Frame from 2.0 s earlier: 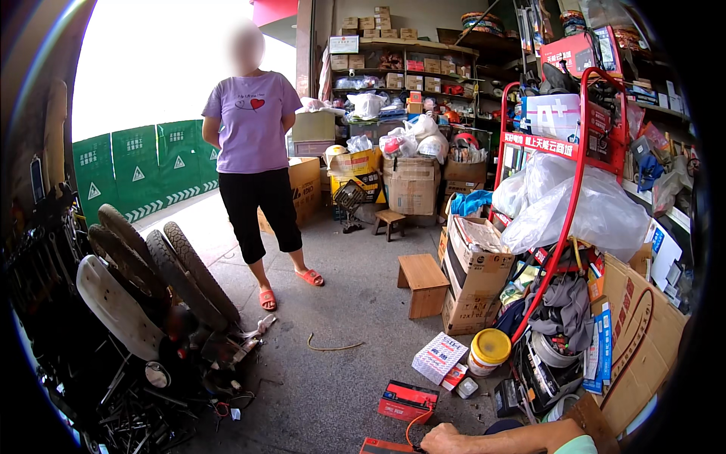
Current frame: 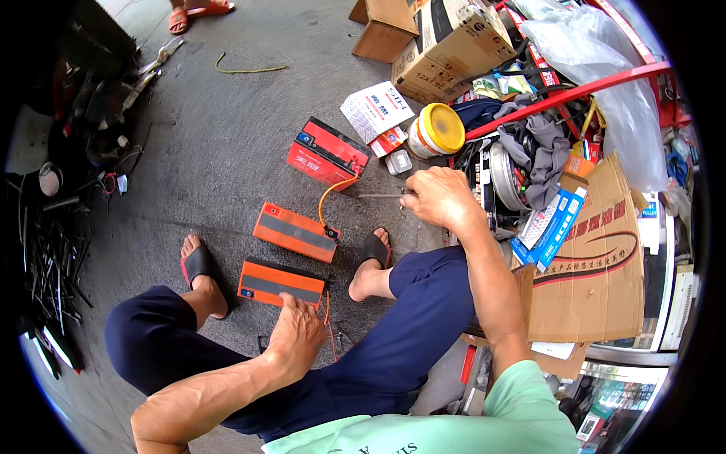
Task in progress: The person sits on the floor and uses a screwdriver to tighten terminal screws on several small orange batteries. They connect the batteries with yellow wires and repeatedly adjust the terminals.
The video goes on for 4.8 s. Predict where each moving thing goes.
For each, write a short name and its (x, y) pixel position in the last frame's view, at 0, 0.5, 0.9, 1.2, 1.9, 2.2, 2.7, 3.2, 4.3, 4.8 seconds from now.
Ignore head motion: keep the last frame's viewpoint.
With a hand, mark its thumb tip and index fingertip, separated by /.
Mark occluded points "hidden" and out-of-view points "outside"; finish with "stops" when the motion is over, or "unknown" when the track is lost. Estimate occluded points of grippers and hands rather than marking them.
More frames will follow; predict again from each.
red-handled screwdriver: (399, 195) (389, 185) (346, 218) (358, 202) (333, 204) (354, 239) (380, 238) (379, 237) (359, 237) (372, 222)
left hand: (304, 331)/(304, 312) (303, 328)/(307, 308) (302, 327)/(309, 308) (299, 328)/(310, 305) (294, 318)/(308, 295) (292, 314)/(305, 290) (294, 325)/(299, 307) (295, 328)/(301, 308) stops
right hand: (404, 199)/(414, 194) (397, 193)/(409, 183) (355, 233)/(366, 230) (355, 212)/(368, 210) (341, 228)/(351, 234) (360, 255)/(368, 254) (391, 244)/(397, 240) (391, 241)/(400, 239) (374, 275)/(380, 253) (384, 223)/(391, 218)

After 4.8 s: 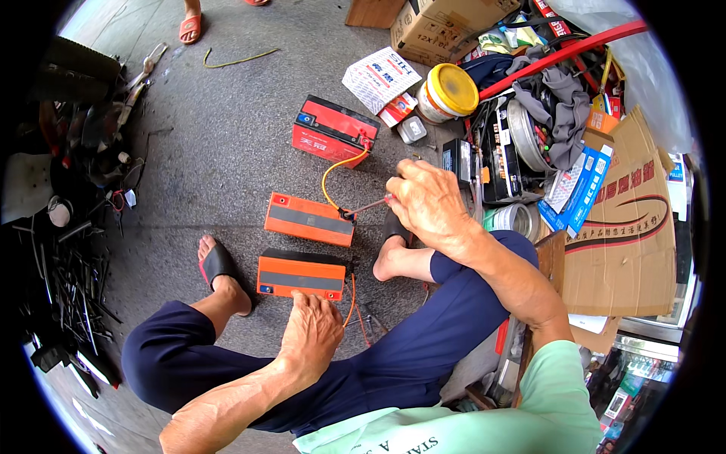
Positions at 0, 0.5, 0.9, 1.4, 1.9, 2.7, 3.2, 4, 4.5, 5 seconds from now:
red-handled screwdriver: (382, 202) (360, 214) hidden hidden hidden (360, 214) (401, 143) (399, 129) (401, 131) (391, 120)
right hand: (396, 202)/(403, 196) (403, 250)/(393, 234) (389, 260)/(374, 232) (391, 249)/(380, 234) (399, 255)/(380, 232) (393, 254)/(385, 223) (403, 148)/(425, 147) (403, 129)/(420, 123) (403, 133)/(416, 126) (408, 118)/(406, 113)

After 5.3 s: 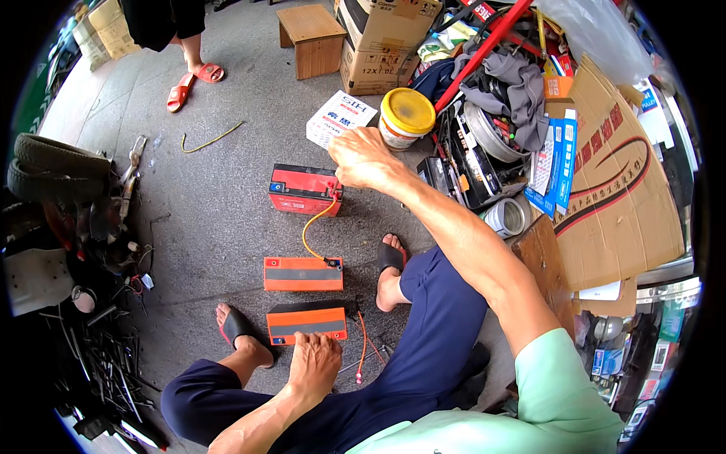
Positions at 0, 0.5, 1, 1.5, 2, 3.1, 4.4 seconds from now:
left hand: (324, 360)/(327, 341) (315, 351)/(319, 329) (337, 288)/(332, 250) (337, 287)/(324, 243) (345, 255)/(318, 215) (371, 241)/(353, 205) (219, 320)/(202, 292)
right hand: (348, 167)/(349, 162) (347, 163)/(345, 156) (339, 170)/(333, 166) (335, 182)/(328, 179) (336, 185)/(326, 178) (335, 191)/(329, 186) (361, 246)/(369, 239)

